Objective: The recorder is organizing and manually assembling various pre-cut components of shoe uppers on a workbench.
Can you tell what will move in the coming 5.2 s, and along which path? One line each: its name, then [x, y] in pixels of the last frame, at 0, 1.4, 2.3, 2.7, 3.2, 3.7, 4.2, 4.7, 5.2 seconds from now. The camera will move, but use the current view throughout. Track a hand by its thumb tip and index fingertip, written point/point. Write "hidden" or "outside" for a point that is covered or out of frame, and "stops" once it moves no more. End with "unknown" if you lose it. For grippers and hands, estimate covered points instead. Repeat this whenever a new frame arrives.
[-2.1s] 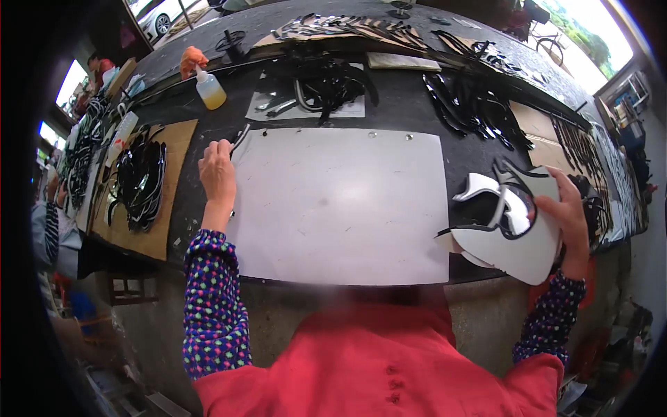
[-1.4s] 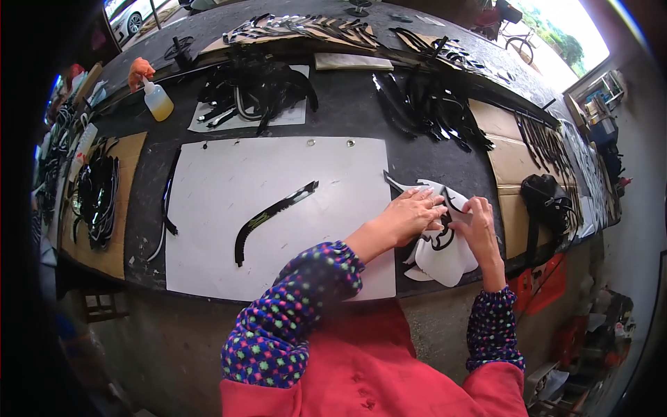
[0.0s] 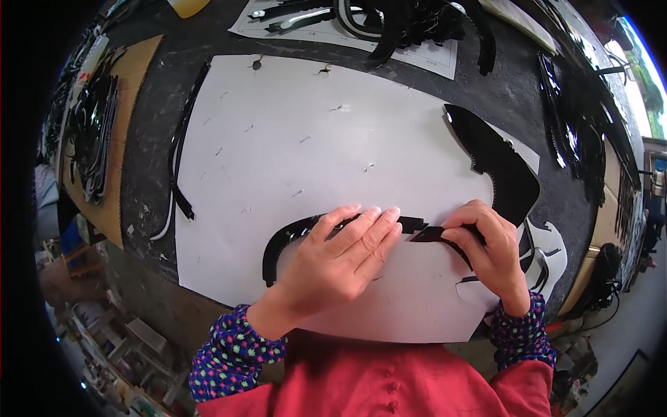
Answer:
left hand: [374, 244]/[392, 227] [374, 245]/[385, 234] [373, 251]/[391, 236] [374, 251]/[390, 239] [383, 246]/[381, 238] [373, 249]/[389, 234] [379, 251]/[395, 231] stops
right hand: [446, 232]/[450, 225] [440, 229]/[447, 223] [439, 227]/[445, 222] [437, 228]/[444, 222] [436, 226]/[445, 222] [441, 229]/[446, 220] [419, 233]/[435, 228] [430, 256]/[428, 225] [413, 274]/[413, 230]

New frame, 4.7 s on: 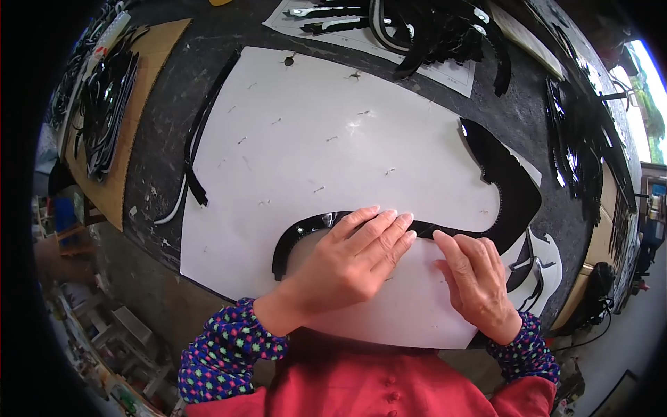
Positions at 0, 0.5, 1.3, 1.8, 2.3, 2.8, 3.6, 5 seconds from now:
curved glossy black strip: [342, 219] [343, 219] [335, 221] [336, 219] [289, 333] hidden hidden hidden
curved glossy black strip: hidden hidden hidden hidden hidden hidden [213, 104] [441, 301]
hook-shaped black shoe panel with white backing: [517, 188] [518, 190] [515, 196] [512, 202] [490, 281] [90, 60] hidden hidden
left hand: [387, 251]/[405, 233] [386, 251]/[404, 234] [366, 232]/[382, 230] [368, 221]/[378, 229] [486, 299]/[450, 284] [80, 97]/[78, 76] [205, 125]/[191, 118] [243, 168]/[254, 132]
right hand: [436, 261]/[439, 231] [418, 279]/[422, 235] [411, 171]/[402, 123] [485, 165]/[506, 136] [595, 305]/[588, 230] [552, 292]/[556, 282] [573, 300]/[584, 296] [499, 292]/[512, 280]

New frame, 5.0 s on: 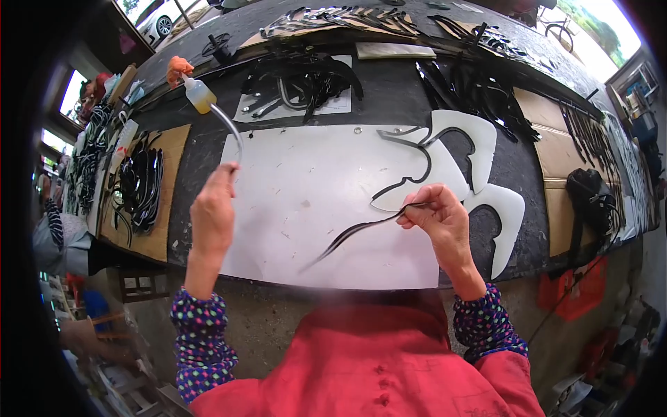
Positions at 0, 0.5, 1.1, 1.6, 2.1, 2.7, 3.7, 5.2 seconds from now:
curved glossy black strip: [360, 226] [369, 227] [312, 224] [288, 211] [287, 216] [290, 219] [292, 220] [286, 206]
curved glossy black strip: [236, 136] [229, 188] stops
hook-shaped black shoe panel with white backing: [508, 212] [508, 212] [506, 226] [405, 192] [397, 177] [390, 165] [391, 166] [393, 171]
left hand: [235, 179]/[238, 166] [357, 234]/[385, 202] [338, 241]/[350, 227] [317, 227]/[328, 210] [321, 230]/[330, 213] [322, 232]/[332, 216] [322, 232]/[332, 216] [279, 229]/[302, 216]
right hand: [406, 208]/[413, 196] [443, 222]/[445, 202] [503, 222]/[510, 200] [417, 255]/[408, 186] [386, 226]/[376, 213] [367, 211]/[372, 209] [364, 207]/[373, 209] [380, 196]/[367, 182]

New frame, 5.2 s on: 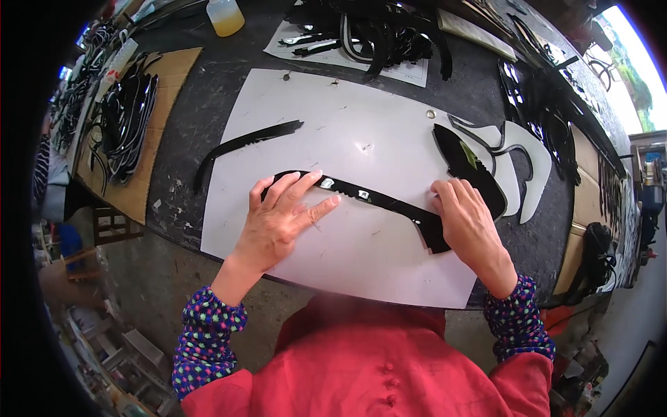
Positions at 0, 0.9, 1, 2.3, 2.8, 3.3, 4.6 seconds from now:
curved glossy black strip: [318, 180] [321, 166] [315, 171] hidden hidden hidden hidden
curved glossy black strip: [238, 142] [238, 142] [238, 142] [235, 139] [322, 184] [322, 191] [328, 199]
hook-shaped black shoe panel with white backing: [484, 191] [487, 216] [483, 220] hidden hidden hidden hidden
hook-shaped black shoe panel with white backing: [535, 153] [535, 153] [535, 153] [545, 166] [509, 170] [511, 134] [489, 188]
wide black shoe panel with white backing: [504, 175] [504, 175] [504, 175] [504, 175] [478, 148] [527, 130] [315, 103]
left hand: [302, 209]/[337, 199] [471, 243]/[460, 194] [468, 239]/[455, 190] [272, 134]/[279, 117] [367, 216]/[381, 202] [362, 219]/[375, 209] [353, 232]/[378, 218]
right hand: [437, 198]/[430, 180] [491, 200]/[490, 182] [498, 207]/[488, 186] [536, 155]/[529, 136] [487, 222]/[483, 189] [495, 171]/[495, 140] [435, 237]/[441, 210]

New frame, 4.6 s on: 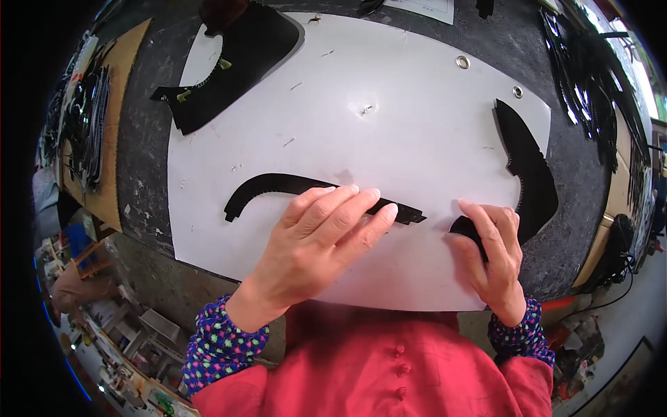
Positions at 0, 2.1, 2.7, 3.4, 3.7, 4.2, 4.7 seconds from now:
curved glossy black strip: [313, 187] [355, 189] [365, 188] [367, 188] [371, 188] [378, 187] [380, 187]
hook-shaped black shoe panel with white backing: [536, 182] [541, 179] [545, 181] stops
left hand: [349, 229]/[381, 211] [391, 223]/[418, 211] [401, 225]/[423, 209] [408, 230]/[440, 218] [411, 231]/[441, 218] [416, 231]/[448, 213] [420, 231]/[448, 212]
right hand: [456, 234]/[469, 201] [467, 216]/[475, 214] [471, 218]/[479, 216] [471, 218]/[480, 216] [471, 221]/[481, 215] stops

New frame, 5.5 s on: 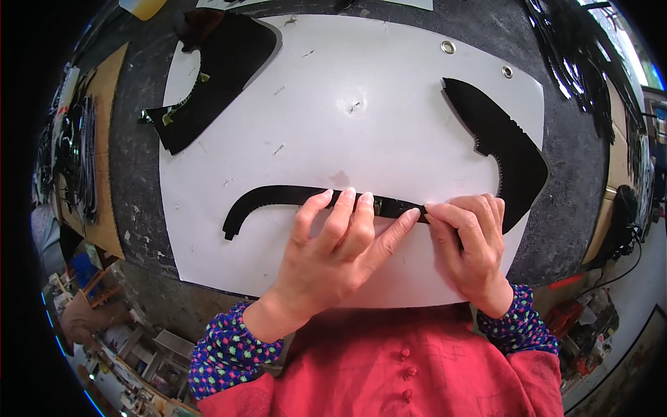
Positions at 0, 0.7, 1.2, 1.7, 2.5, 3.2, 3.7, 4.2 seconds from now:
curved glossy black strip: [308, 196] [316, 197] [321, 207] [324, 208] [312, 200] [279, 181] [266, 174] [268, 184]
hook-shaped black shoe panel with white backing: [521, 163] [524, 160] [512, 163] [512, 163] [512, 163] [512, 163] [512, 163] [495, 213]
left hand: [368, 228]/[405, 210] [362, 242]/[382, 218] [365, 242]/[386, 221] [364, 240]/[382, 216] [349, 233]/[373, 213] [340, 217]/[335, 212] [323, 191]/[324, 195] [312, 205]/[319, 199]
right hand: [432, 218]/[435, 204] [442, 214]/[447, 201] [400, 257]/[437, 198] [394, 260]/[437, 194] [466, 197]/[484, 140] [381, 73]/[380, 38] [375, 122]/[370, 95] [411, 188]/[411, 162]

